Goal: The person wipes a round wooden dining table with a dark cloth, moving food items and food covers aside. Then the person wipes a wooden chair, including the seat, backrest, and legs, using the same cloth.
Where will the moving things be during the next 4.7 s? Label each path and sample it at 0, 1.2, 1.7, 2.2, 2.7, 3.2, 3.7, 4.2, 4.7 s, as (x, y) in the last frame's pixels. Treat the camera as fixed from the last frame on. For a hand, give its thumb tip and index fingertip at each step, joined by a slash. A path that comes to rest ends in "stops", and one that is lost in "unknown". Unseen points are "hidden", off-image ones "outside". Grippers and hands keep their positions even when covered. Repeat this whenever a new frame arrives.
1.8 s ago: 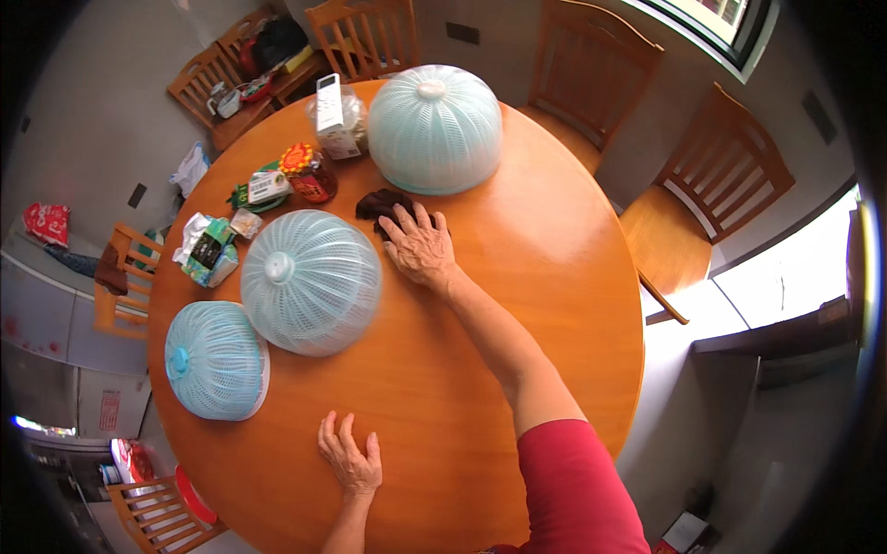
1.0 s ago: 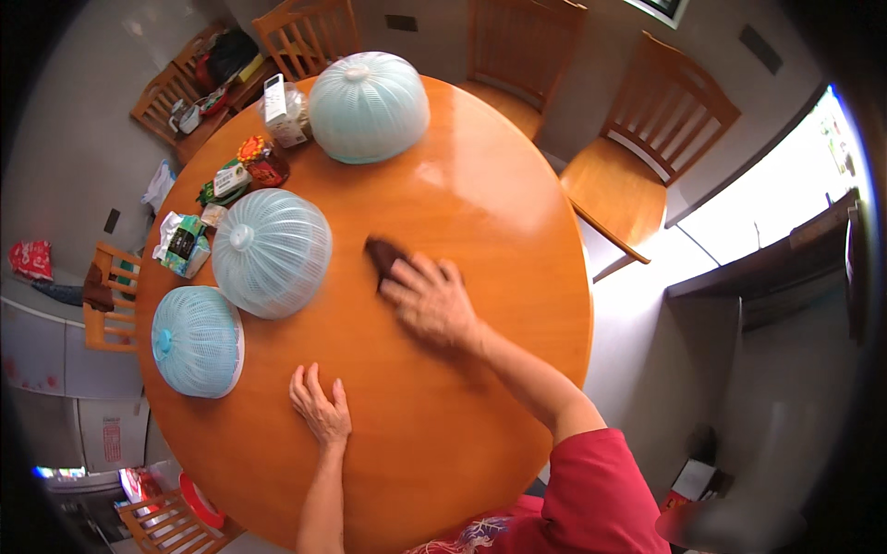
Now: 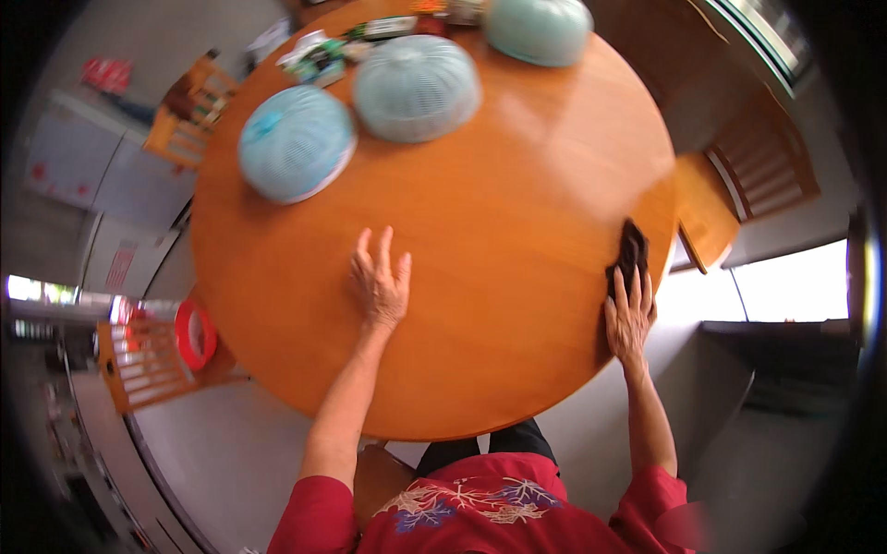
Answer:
dark brown cloth: (631, 259) (316, 395) (393, 420) (282, 384) (228, 310) (212, 249) (220, 193) (235, 267) (306, 329)
left hand: (407, 258)/(386, 231) (316, 442)/(330, 436) (341, 444)/(350, 441) (308, 419)/(317, 418) (244, 393)/(251, 393) (237, 397)/(244, 396) (207, 390)/(214, 389) (205, 396)/(210, 397) (212, 368)/(225, 371)
right hand: (611, 301)/(620, 271) (328, 415)/(329, 409) (414, 435)/(397, 436) (300, 403)/(286, 397) (241, 330)/(228, 318) (222, 265)/(212, 246) (226, 211)/(226, 190) (245, 304)/(240, 277) (303, 334)/(311, 325)

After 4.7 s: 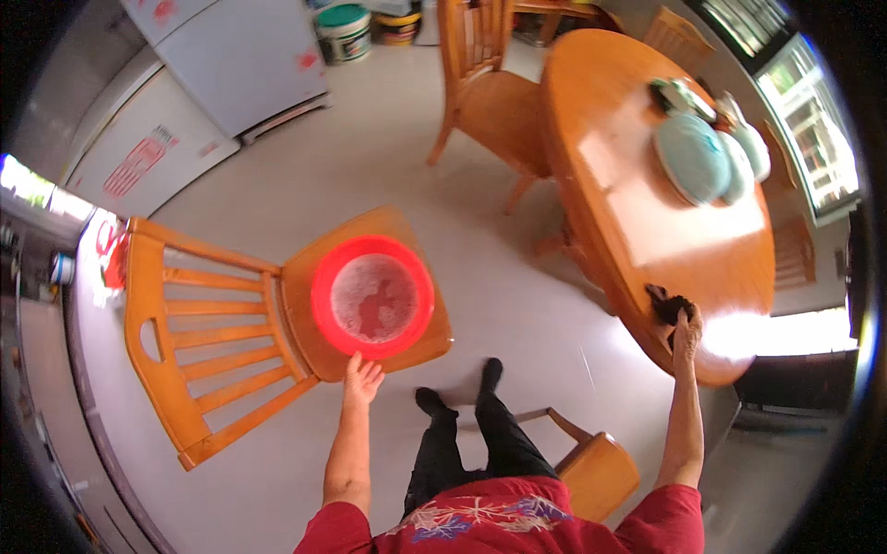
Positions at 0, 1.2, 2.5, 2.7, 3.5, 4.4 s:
dark brown cloth: (669, 306) (698, 357) (530, 349) (314, 343) (150, 273) (177, 324)
red plastic basin: (371, 296) (568, 277) (692, 281) stops
left hand: (356, 352)/(359, 357) (481, 342)/(477, 305) (227, 391)/(197, 374) (140, 409)/(133, 395) (185, 393)/(164, 367) (169, 385)/(155, 361)
right hand: (676, 310)/(680, 303) (677, 363)/(694, 350) (549, 322)/(522, 323) (330, 348)/(311, 324) (148, 309)/(138, 286) (193, 344)/(163, 327)

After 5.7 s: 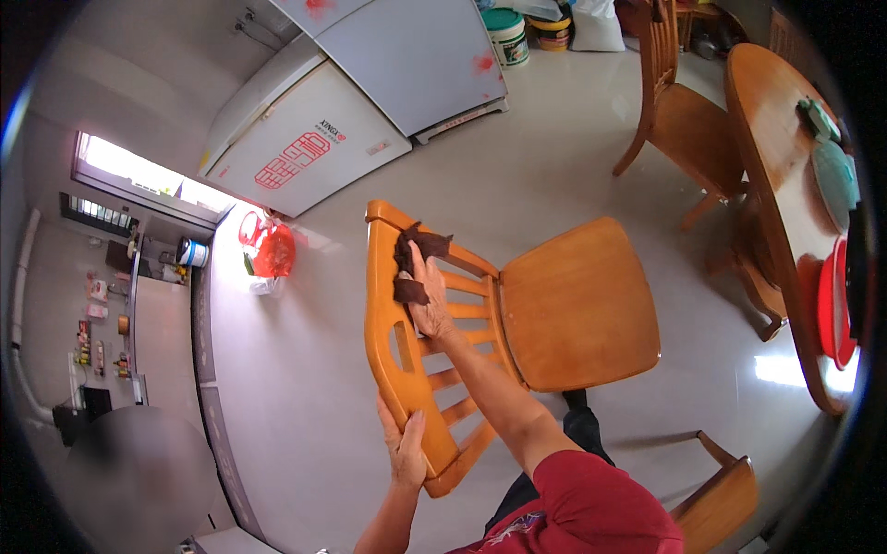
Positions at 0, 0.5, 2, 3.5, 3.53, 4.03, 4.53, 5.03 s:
dark brown cloth: (416, 259) (478, 296) (503, 337) (507, 382) (506, 382) (481, 323) (492, 339) (471, 391)
left hand: (414, 414)/(384, 382) (410, 425)/(378, 395) (412, 417)/(380, 381) (435, 450)/(392, 418) (435, 451)/(393, 418) (426, 472)/(386, 439) (424, 467)/(391, 436) (408, 439)/(383, 408)
right hand: (399, 275)/(413, 244) (474, 289)/(479, 275) (492, 348)/(498, 329) (501, 392)/(505, 381) (502, 391)/(507, 380) (487, 322)/(485, 309) (491, 369)/(492, 345) (464, 422)/(456, 410)

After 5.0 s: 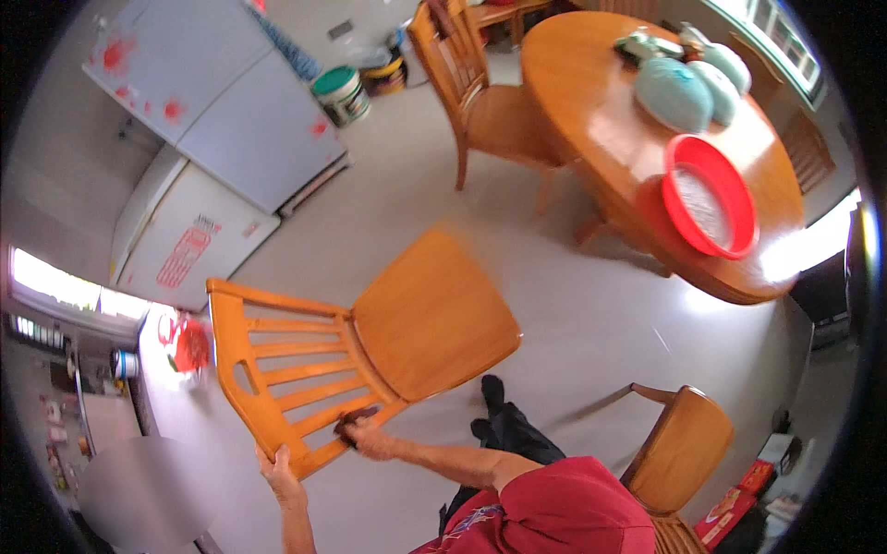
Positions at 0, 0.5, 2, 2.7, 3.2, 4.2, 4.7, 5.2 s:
dark brown cloth: (353, 422) (458, 397) (602, 160) stops
reddish-brown cloth: hidden (423, 17) (423, 17) (429, 19) (387, 47) (223, 335) (209, 297) (283, 422)
left hand: (276, 458)/(257, 440) (277, 446)/(256, 424) (281, 462)/(264, 456) (281, 466)/(273, 478) (296, 469)/(278, 477) (240, 412)/(239, 405) (209, 444)/(233, 411) (241, 409)/(234, 399)
right hand: (348, 447)/(338, 439) (464, 402)/(436, 385) (596, 148)/(596, 132) (423, 20)/(422, 9) (404, 46)/(402, 43) (231, 369)/(232, 360) (216, 352)/(203, 339) (298, 459)/(287, 446)

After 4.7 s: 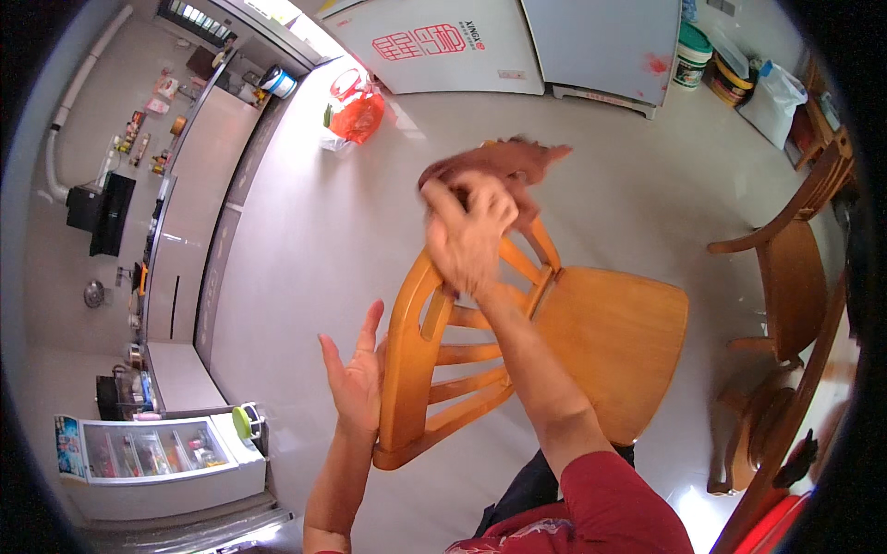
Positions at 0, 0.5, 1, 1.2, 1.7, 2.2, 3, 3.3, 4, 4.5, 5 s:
reddish-brown cloth: (492, 173) (439, 391) (498, 308) (510, 329) (580, 289) (551, 332) (522, 354) (594, 272) (681, 331) (559, 346) (629, 383)
left hand: (320, 335)/(384, 305) (405, 344)/(400, 305) (415, 352)/(407, 324) (407, 352)/(400, 324) (408, 358)/(387, 333) (402, 359)/(382, 339) (398, 355)/(384, 341) (383, 356)/(372, 345) (370, 352)/(358, 342) (373, 347)/(359, 337) (383, 341)/(366, 329)
right hand: (429, 233)/(424, 201) (408, 415)/(411, 395) (474, 309)/(483, 298) (507, 326)/(514, 316) (575, 319)/(580, 304) (539, 359)/(530, 346) (524, 371)/(513, 356) (587, 311)/(592, 289) (656, 343)/(666, 337) (555, 383)/(552, 364) (577, 398)/(597, 381)

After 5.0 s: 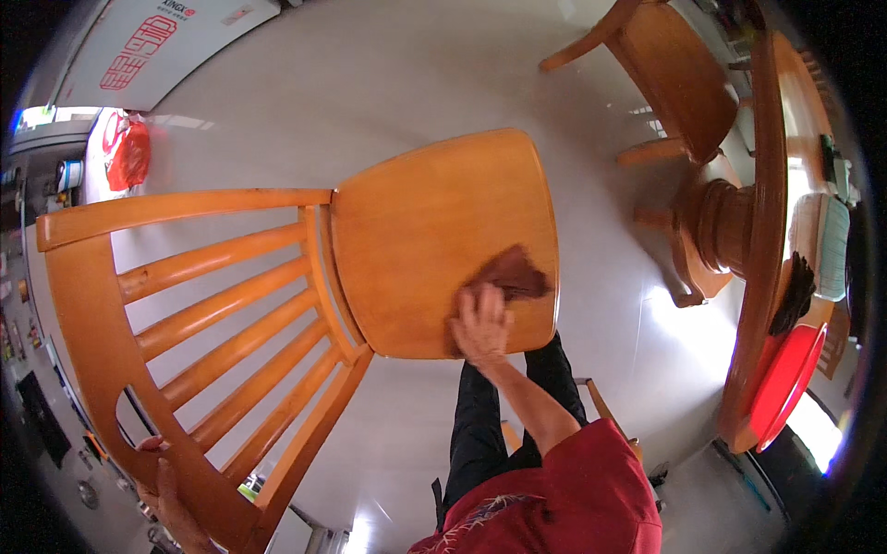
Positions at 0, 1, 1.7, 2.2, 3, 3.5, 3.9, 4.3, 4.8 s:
reddish-brown cloth: (504, 281) (536, 233) (447, 365) (422, 316) (348, 374) (207, 525) (170, 435) (263, 453) (306, 365)
left hand: (160, 454)/(155, 440) (142, 447)/(132, 432) (145, 436)/(143, 421) (154, 450)/(146, 427) (167, 442)/(156, 415) (125, 449)/(154, 426) (117, 454)/(143, 412) (170, 445)/(136, 383) (163, 412)/(132, 366)
right hand: (455, 319)/(467, 290) (532, 212)/(550, 201) (472, 349)/(473, 336) (405, 350)/(402, 334) (326, 395)/(327, 378) (237, 543)/(210, 548) (173, 434)/(160, 422) (257, 458)/(252, 440) (304, 364)/(314, 353)

